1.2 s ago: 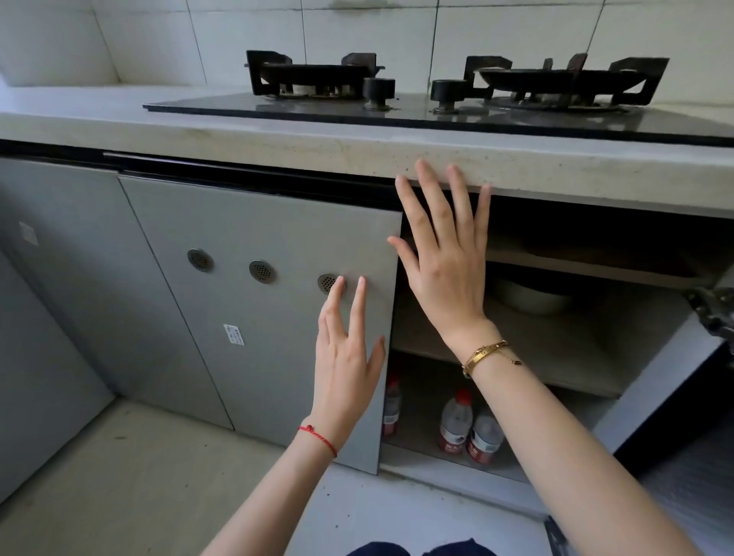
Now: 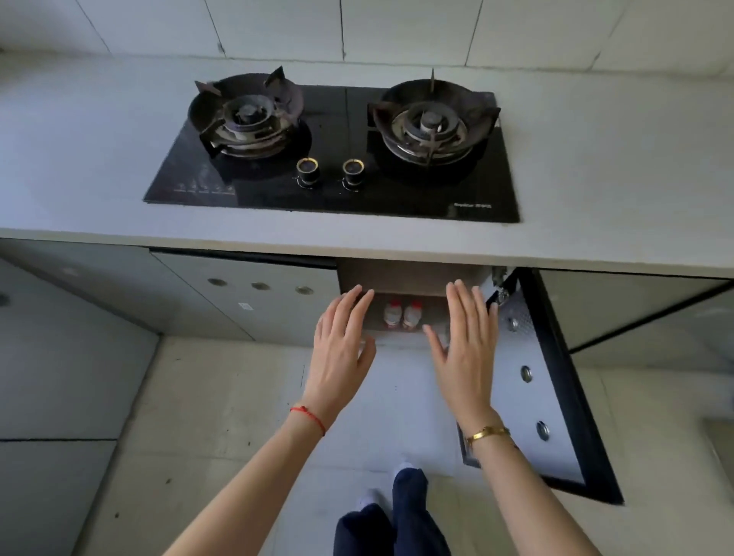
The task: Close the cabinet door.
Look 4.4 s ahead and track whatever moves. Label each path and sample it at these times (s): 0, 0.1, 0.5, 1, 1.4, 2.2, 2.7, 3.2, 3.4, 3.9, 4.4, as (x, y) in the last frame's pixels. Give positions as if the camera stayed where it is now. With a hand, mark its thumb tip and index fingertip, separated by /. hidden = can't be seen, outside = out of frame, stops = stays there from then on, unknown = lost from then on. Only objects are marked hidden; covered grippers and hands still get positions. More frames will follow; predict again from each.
grey cabinet door with black top trim and round vents: (537, 395) (537, 395) (537, 395) (542, 381) (513, 388) (424, 336) (409, 330) (414, 330) stops
left hand: (364, 336)/(365, 293) (389, 344)/(396, 300) (537, 417)/(562, 380) (577, 452)/(582, 434) (508, 447)/(528, 422) (342, 347)/(331, 317) (334, 318)/(328, 293) (337, 310)/(329, 285) (333, 311)/(328, 287) (324, 311)/(317, 286) (320, 306)/(313, 280)
right hand: (430, 321)/(456, 285) (463, 344)/(495, 309) (606, 448)/(649, 430) (599, 497)/(602, 465) (537, 500)/(541, 457) (368, 334)/(370, 306) (354, 297)/(364, 274) (349, 292)/(364, 268) (350, 295)/(364, 273) (351, 309)/(356, 288) (349, 308)/(356, 284)

